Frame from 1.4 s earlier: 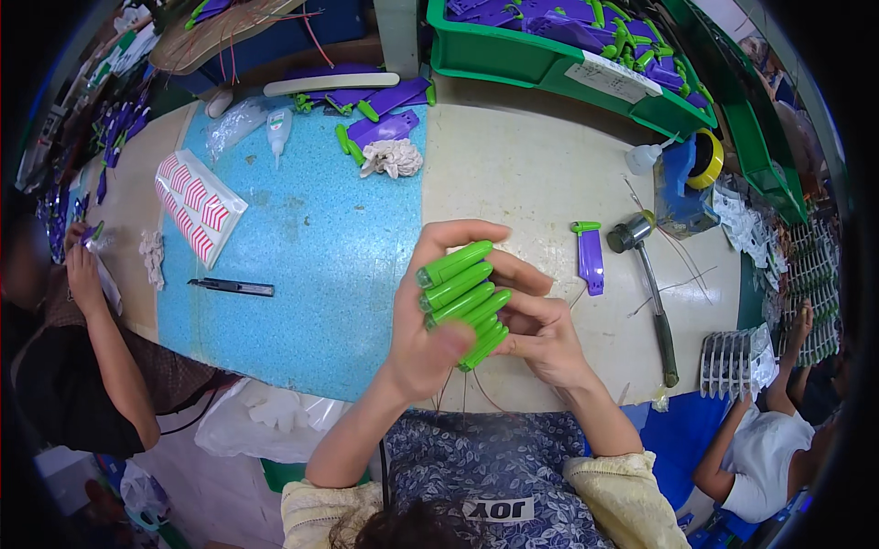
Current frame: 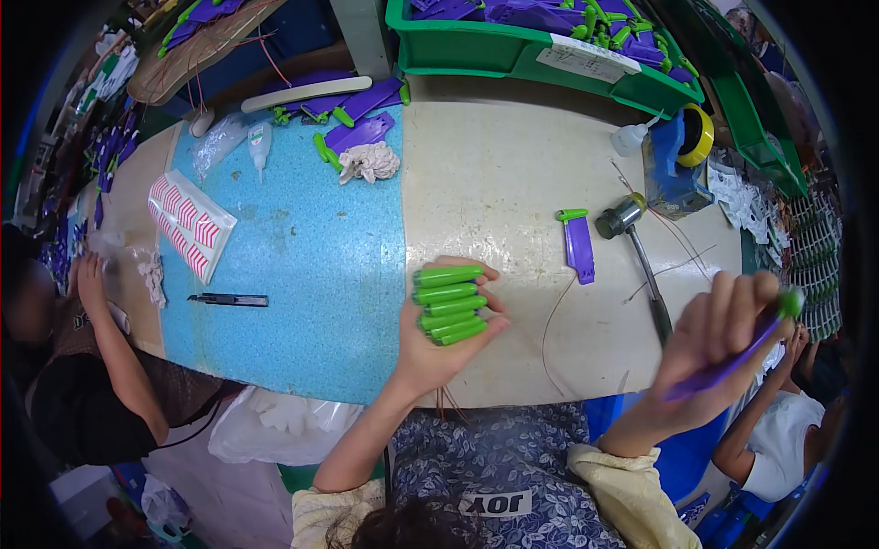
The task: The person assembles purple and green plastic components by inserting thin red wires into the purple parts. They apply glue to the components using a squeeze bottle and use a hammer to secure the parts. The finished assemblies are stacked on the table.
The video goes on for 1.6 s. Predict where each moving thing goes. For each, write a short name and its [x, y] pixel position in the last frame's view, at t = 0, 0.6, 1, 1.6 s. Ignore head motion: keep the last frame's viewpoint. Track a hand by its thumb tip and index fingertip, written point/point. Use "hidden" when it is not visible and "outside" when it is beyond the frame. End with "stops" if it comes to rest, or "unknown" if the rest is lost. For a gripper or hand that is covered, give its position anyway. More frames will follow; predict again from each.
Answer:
bunch of purple and green plastic parts: [450, 305] [177, 27] [186, 25] [186, 25]
purple part with green cap and wire: [731, 360] [517, 265] stops
hammer with dark handle: [641, 261] [641, 261] [629, 252] [621, 243]
left hand: [504, 329]/[482, 282] outside/[171, 15] outside [565, 297]/[570, 252]
right hand: [738, 308]/[715, 288] [586, 258]/[594, 232] [652, 275]/[663, 258] [613, 243]/[614, 259]

